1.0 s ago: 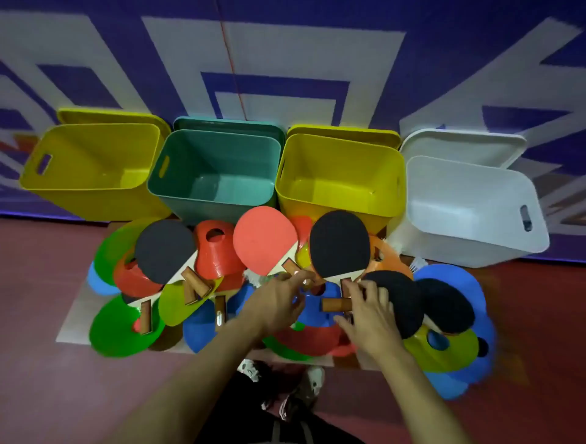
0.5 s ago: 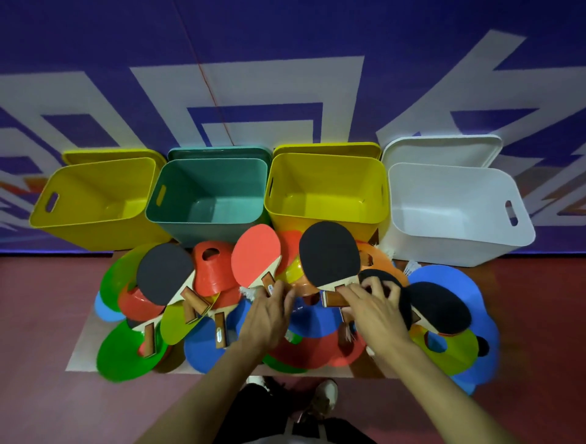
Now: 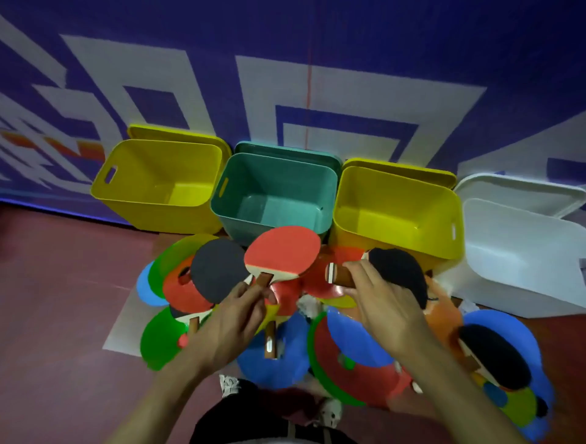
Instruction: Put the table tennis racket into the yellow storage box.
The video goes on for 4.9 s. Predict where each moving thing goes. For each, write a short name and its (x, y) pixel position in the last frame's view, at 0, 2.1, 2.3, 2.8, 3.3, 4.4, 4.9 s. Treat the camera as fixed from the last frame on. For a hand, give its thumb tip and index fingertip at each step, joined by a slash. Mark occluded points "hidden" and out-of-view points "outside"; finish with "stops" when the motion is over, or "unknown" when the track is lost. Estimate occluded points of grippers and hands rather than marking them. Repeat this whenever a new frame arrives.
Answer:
red-faced table tennis racket: (279, 256) (159, 200) (155, 197) stops
black-faced table tennis racket: (391, 276) (181, 188) (176, 186) (178, 192) stops
black-faced table tennis racket: (220, 270) (220, 270) (220, 270) (220, 270) (229, 276) (162, 241) (138, 224)
black-faced table tennis racket: (241, 310) (241, 310) (241, 310) (241, 310) hidden (232, 267) (223, 264)
left hand: (266, 303)/(276, 301) (140, 193)/(143, 193) (128, 184)/(138, 182) (188, 285)/(200, 277) (258, 309)/(251, 298) (137, 286)/(143, 282) (82, 255)/(85, 253)
right hand: (350, 302)/(347, 273) (186, 201)/(185, 194) (188, 190)/(184, 187) (291, 291)/(284, 277) (302, 311)/(293, 302) (226, 311)/(225, 308) (211, 303)/(204, 301)

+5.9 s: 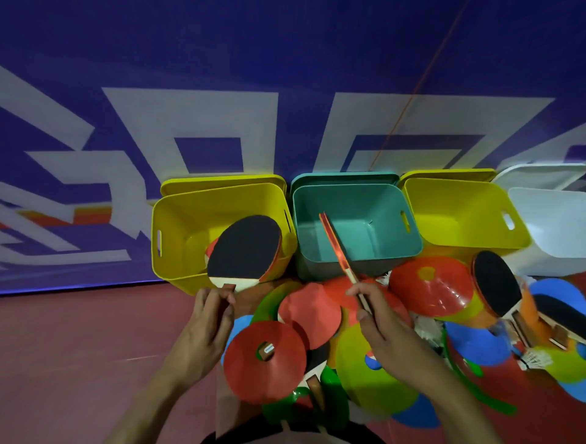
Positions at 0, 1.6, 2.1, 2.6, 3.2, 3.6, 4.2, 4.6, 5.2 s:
black-faced table tennis racket: (243, 255) (232, 246) (222, 254) (197, 248) (202, 256) hidden hidden hidden hidden
black-faced table tennis racket: (339, 252) hidden (229, 210) (223, 240) (238, 247) stops
red disc cone: (265, 361) (265, 361) (265, 361) (265, 361) (265, 361) (275, 372) (319, 267) (346, 235) (367, 246)
yellow disc cone: (375, 366) (375, 366) (375, 366) (375, 366) (375, 366) (377, 363) (379, 350) (391, 318) (358, 242)
left hand: (232, 307)/(238, 306) (222, 250)/(211, 239) (216, 246)/(213, 256) (193, 254)/(183, 264) (272, 338)/(268, 326) (286, 346)/(273, 335) (307, 236)/(304, 240) (341, 200)/(331, 208) (275, 291)/(272, 298)

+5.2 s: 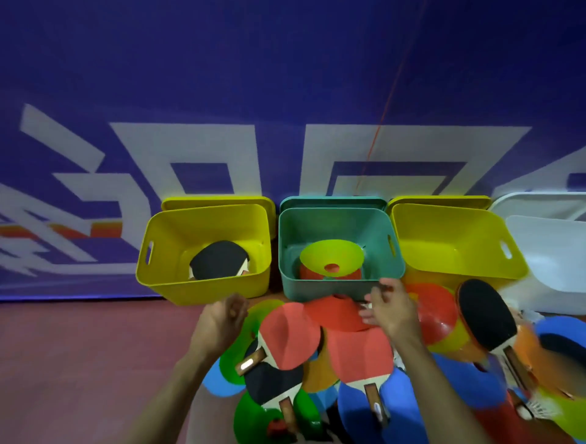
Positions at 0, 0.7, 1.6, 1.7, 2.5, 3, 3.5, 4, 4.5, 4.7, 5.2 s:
red-faced table tennis racket: (286, 338) (287, 339) (287, 338) (287, 338) (271, 322) (250, 290) (206, 244) (206, 262) (194, 265) (194, 265) hidden
red-faced table tennis racket: (362, 357) (362, 357) (362, 357) (362, 357) (360, 348) (319, 308) (269, 260) (221, 228) (231, 254) stops
black-faced table tennis racket: (275, 384) (275, 384) (275, 384) (275, 384) (275, 384) (275, 384) (275, 384) (275, 384) (275, 384) (275, 384) (275, 366)
red disc cone: (339, 312) (337, 302) (314, 257) stops
left hand: (246, 304)/(243, 310) (252, 371)/(249, 345) (260, 354)/(247, 344) (263, 362)/(257, 345) (244, 363)/(236, 356) (221, 331)/(206, 336) (182, 262)/(173, 264) (181, 269)/(177, 272) (155, 294)/(167, 299) (224, 351)/(226, 363) (310, 404)/(282, 389)
right hand: (373, 290)/(377, 282) (364, 330)/(355, 304) (348, 307)/(343, 294) (351, 327)/(345, 315) (366, 391)/(380, 344) (329, 340)/(331, 311) (285, 294)/(285, 267) (237, 246)/(236, 228) (250, 252)/(240, 250) (325, 300)/(312, 296) (452, 359)/(437, 347)

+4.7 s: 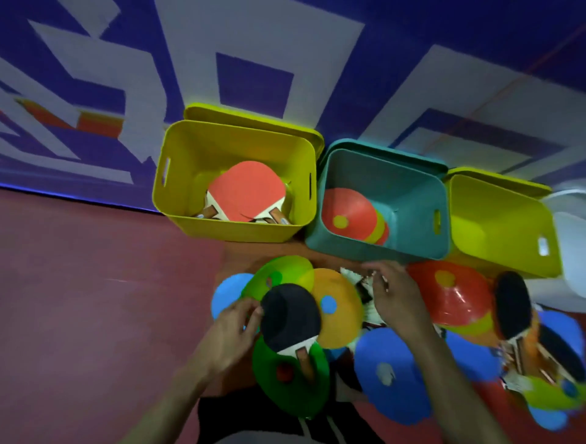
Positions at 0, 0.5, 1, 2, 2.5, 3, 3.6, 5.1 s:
black-faced table tennis racket: (291, 322) (289, 316) (315, 311) (263, 211) (248, 200) (237, 192) (239, 190) hidden
black-faced table tennis racket: (513, 309) (513, 309) (508, 306) (401, 237) (337, 195) (260, 184) stops
black-faced table tennis racket: (559, 353) (559, 353) (559, 353) hidden hidden hidden hidden (582, 355)
left hand: (260, 308)/(259, 319) (325, 359)/(298, 341) (344, 354)/(338, 349) (262, 266)/(259, 259) unknown
right hand: (378, 274)/(363, 266) (481, 347)/(466, 333) (515, 351)/(537, 321) (421, 293)/(426, 254) (355, 243)/(351, 206) (284, 205)/(274, 185) (291, 206)/(282, 203) (573, 367)/outside

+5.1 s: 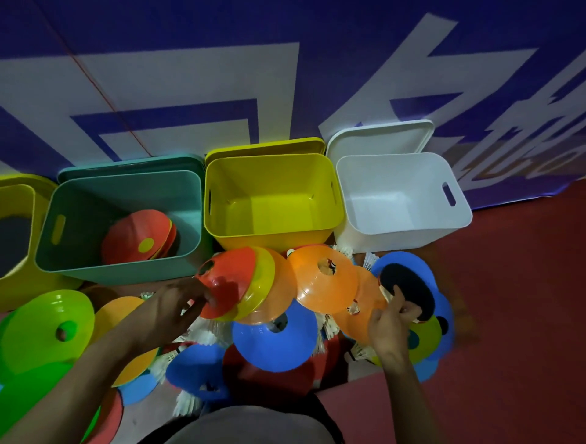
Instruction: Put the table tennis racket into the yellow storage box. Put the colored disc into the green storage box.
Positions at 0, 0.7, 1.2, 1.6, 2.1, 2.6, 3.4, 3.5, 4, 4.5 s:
black-faced table tennis racket: (406, 292) (195, 220) outside outside outside stops
green disc cone: (41, 403) (41, 403) (41, 403) (41, 403) (41, 403) (35, 416) (3, 275) (25, 259) outside outside
red disc cone: (226, 281) (226, 281) (226, 281) (226, 281) (226, 281) (226, 281) (226, 281) (221, 281) (225, 284) (92, 226)
left hand: (196, 306)/(207, 303) outside outside outside outside outside outside outside outside/(1, 303) (54, 397)/(53, 363)
right hand: (379, 311)/(399, 289) (171, 293)/(143, 262) outside outside outside (88, 333)/(77, 346) (205, 317)/(196, 295) (209, 325)/(203, 290) (206, 337)/(199, 281) (11, 226)/(35, 194)

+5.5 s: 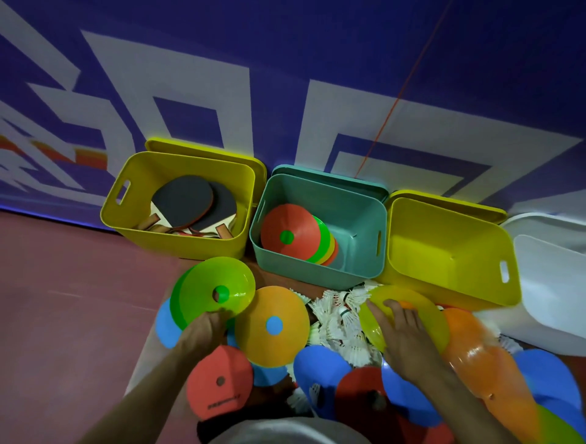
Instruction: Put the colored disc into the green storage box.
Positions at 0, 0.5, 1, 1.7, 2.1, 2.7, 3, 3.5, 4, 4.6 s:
yellow-green disc cone: (217, 291) (251, 272) (317, 199) (290, 244) hidden hidden hidden hidden hidden hidden
yellow disc cone: (404, 320) (382, 303) (378, 282) (325, 214) (307, 238) stops
green disc cone: (179, 302) (179, 302) (179, 302) (179, 302) (179, 302) (212, 296) (199, 290) (247, 239) (272, 229) (305, 228)
orange disc cone stacked on a green one: (273, 326) (273, 326) (273, 326) (273, 326) (273, 326) (261, 325) (258, 318) (306, 291) (299, 318) (344, 272)
left hand: (235, 313)/(231, 312) (237, 294)/(240, 286) (307, 219)/(316, 215) (206, 301)/(209, 298) (196, 325)/(201, 312) (180, 319)/(183, 310) (164, 302)/(171, 289) (205, 247)/(212, 230) (234, 229)/(238, 213) (247, 237)/(256, 236)
right hand: (389, 362)/(372, 302) (388, 326)/(385, 290) (422, 261)/(421, 269) (357, 230)/(362, 216) (309, 306)/(300, 303) (285, 313)/(279, 311) (286, 302)/(284, 279) (350, 286)/(363, 305) (339, 312)/(357, 328) (387, 283)/(390, 300)

